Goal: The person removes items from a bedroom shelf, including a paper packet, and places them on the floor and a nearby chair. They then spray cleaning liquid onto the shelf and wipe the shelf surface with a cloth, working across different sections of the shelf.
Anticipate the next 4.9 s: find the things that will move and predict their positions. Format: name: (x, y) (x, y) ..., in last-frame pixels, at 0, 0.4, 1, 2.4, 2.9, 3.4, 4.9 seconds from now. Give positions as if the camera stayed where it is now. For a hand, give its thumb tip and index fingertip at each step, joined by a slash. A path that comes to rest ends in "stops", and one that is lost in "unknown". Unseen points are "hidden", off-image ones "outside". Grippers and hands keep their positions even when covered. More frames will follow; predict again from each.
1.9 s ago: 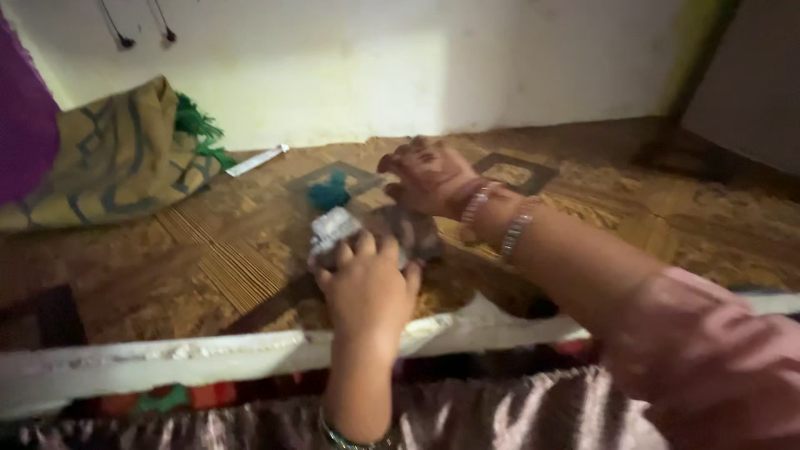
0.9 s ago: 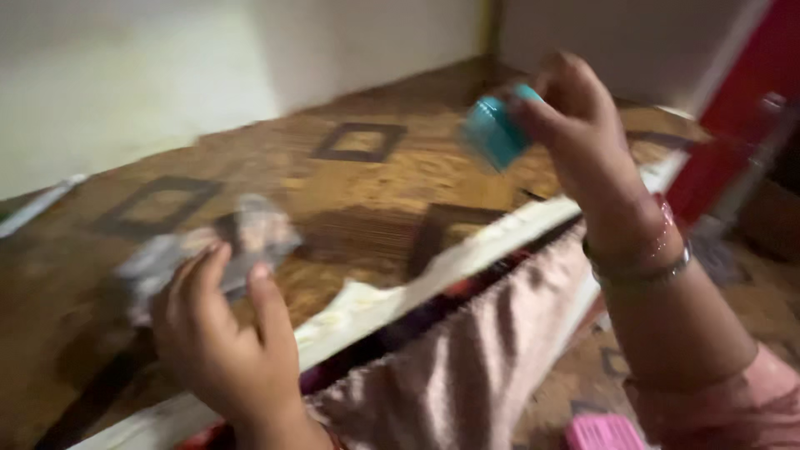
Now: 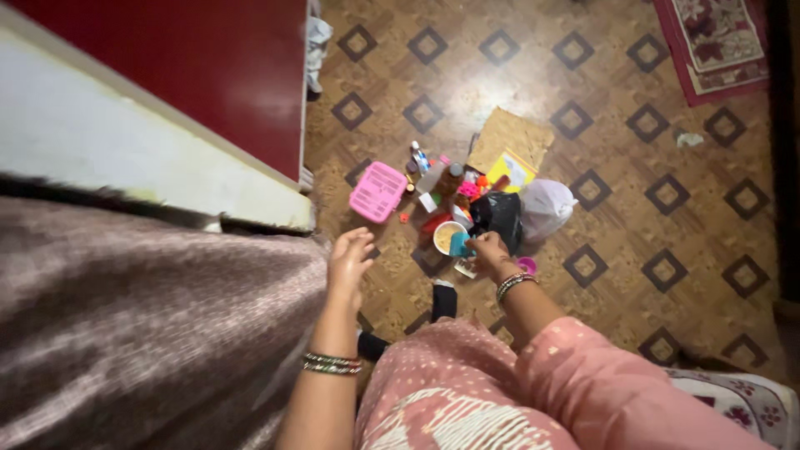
grey cleaning cloth: (131, 106) hidden hidden hidden outside hidden hidden
small teal plastic object: (461, 245) (490, 217) hidden hidden hidden hidden hidden
left hand: (363, 234)/(367, 227) (355, 241)/(359, 236) (351, 218)/(353, 211) unknown
right hand: (465, 237)/(476, 237) (499, 213)/(517, 211) (470, 208)/(476, 199) unknown

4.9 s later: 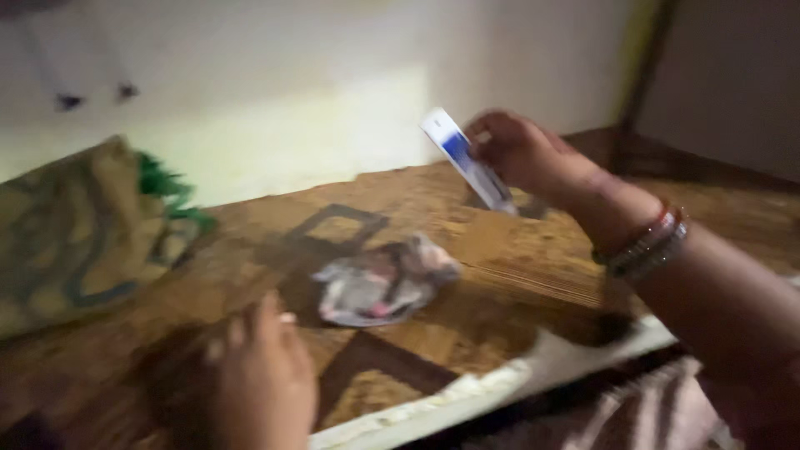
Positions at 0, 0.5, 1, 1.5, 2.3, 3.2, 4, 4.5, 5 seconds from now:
white and blue paper packet: (466, 159) (742, 408) outside outside hidden hidden hidden hidden hidden
folded tan mat with green fringe: (81, 238) (81, 238) (81, 238) (81, 238) (81, 238) (81, 238) (131, 240) (189, 287) outside
left hand: (286, 319)/(267, 290) (708, 414)/(693, 385) outside outside outside (180, 230)/(173, 197) (142, 305)/(160, 290) outside outside
right hand: (483, 150)/(468, 147) (758, 405)/(778, 406) outside outside outside (315, 224)/(306, 202) (371, 261)/(342, 226) (263, 374)/(216, 364) outside

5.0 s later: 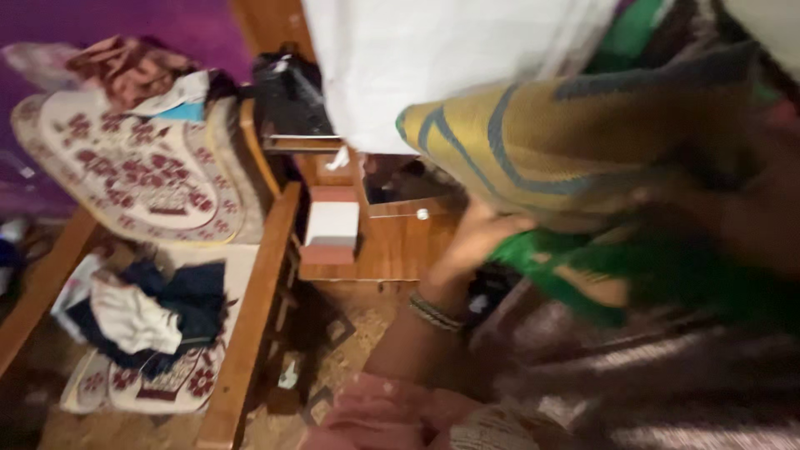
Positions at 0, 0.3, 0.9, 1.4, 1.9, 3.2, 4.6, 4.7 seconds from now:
folded tan mat with green fringe: (588, 175) (440, 242) (317, 241) (318, 232) stops
left hand: (530, 219)/(517, 164) (382, 256)/(388, 246) (267, 211)/(269, 217) (350, 258)/(346, 257) (570, 261)/(579, 257) outside outside outside
right hand: (647, 173)/(684, 115) (468, 204)/(468, 197) (344, 230)/(343, 219) (347, 283)/(344, 269) (526, 309)/(536, 287) outside outside outside

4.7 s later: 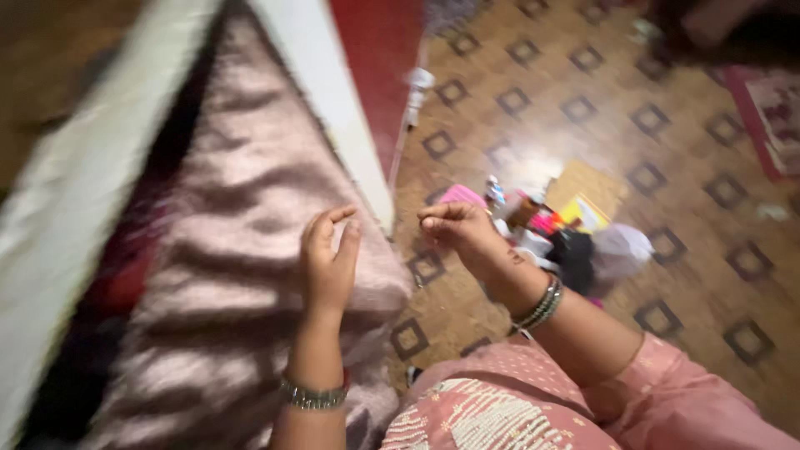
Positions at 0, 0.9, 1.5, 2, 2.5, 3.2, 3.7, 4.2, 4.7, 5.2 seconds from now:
left hand: (355, 223)/(350, 210) (514, 206)/(514, 204) (501, 243)/(501, 245) (521, 264)/(521, 265) (529, 272)/(530, 273) (528, 155)/(529, 148) (202, 231)/(168, 212) outside outside outside
right hand: (434, 224)/(428, 219) (555, 223)/(551, 220) (540, 274)/(537, 270) (679, 449)/(679, 445) outside (576, 180)/(566, 164) (311, 208)/(291, 200) outside outside outside

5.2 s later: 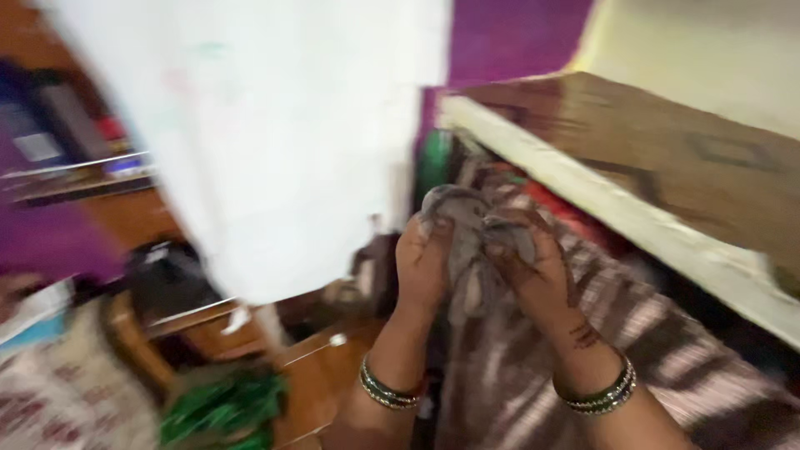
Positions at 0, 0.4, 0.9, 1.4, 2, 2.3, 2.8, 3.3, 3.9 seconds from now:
grey cleaning cloth: (472, 244) (213, 283) (91, 279) (79, 281) (247, 316) (356, 390) outside outside outside
blue Colin spray bottle: hidden (101, 82) (162, 77) (110, 57) (210, 212) (401, 287) outside outside outside
left hand: (444, 218)/(453, 215) (159, 273)/(182, 265) (56, 298)/(46, 286) (44, 299)/(35, 286) (231, 287)/(230, 271) (394, 363)/(410, 298) outside outside outside
right hand: (491, 248)/(496, 216) (252, 247)/(248, 221) (151, 74)/(189, 35) (144, 74)/(132, 2) (230, 219)/(282, 173) (410, 287)/(444, 276) outside/(791, 419) outside outside

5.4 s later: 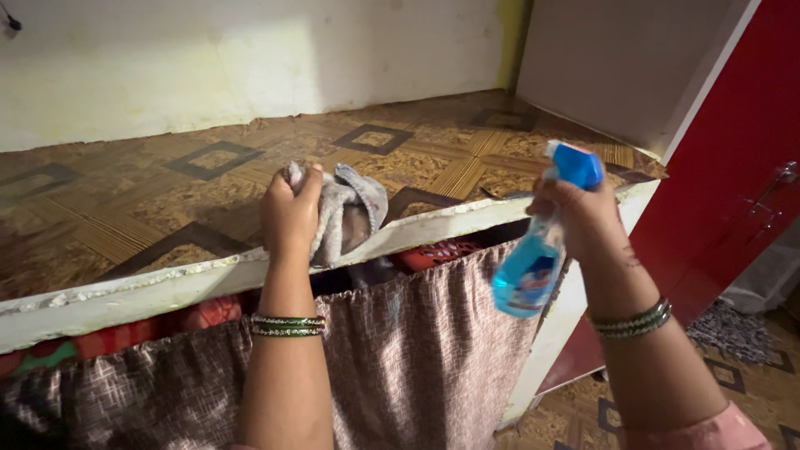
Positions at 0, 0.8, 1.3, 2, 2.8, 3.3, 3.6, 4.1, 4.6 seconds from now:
grey cleaning cloth: (342, 212) (337, 211) (341, 214) (343, 213) (358, 205) (388, 194) (324, 173) (404, 224) outside
blue Colin spray bottle: (542, 235) (581, 238) (575, 244) (634, 178) (434, 128) (309, 139) (349, 145) (574, 351) outside
left hand: (318, 167)/(306, 183) (315, 169)/(301, 186) (316, 169)/(301, 189) (318, 170)/(303, 189) (324, 160)/(311, 166) (322, 168)/(317, 170) (335, 164)/(322, 173) (374, 198)/(367, 195) outside
right hand: (543, 182)/(562, 153) (597, 184)/(610, 155) (595, 186)/(586, 168) (624, 120)/(667, 90) (399, 67)/(406, 11) (233, 75)/(234, 6) (335, 84)/(333, 38) (599, 313)/(630, 294) outside

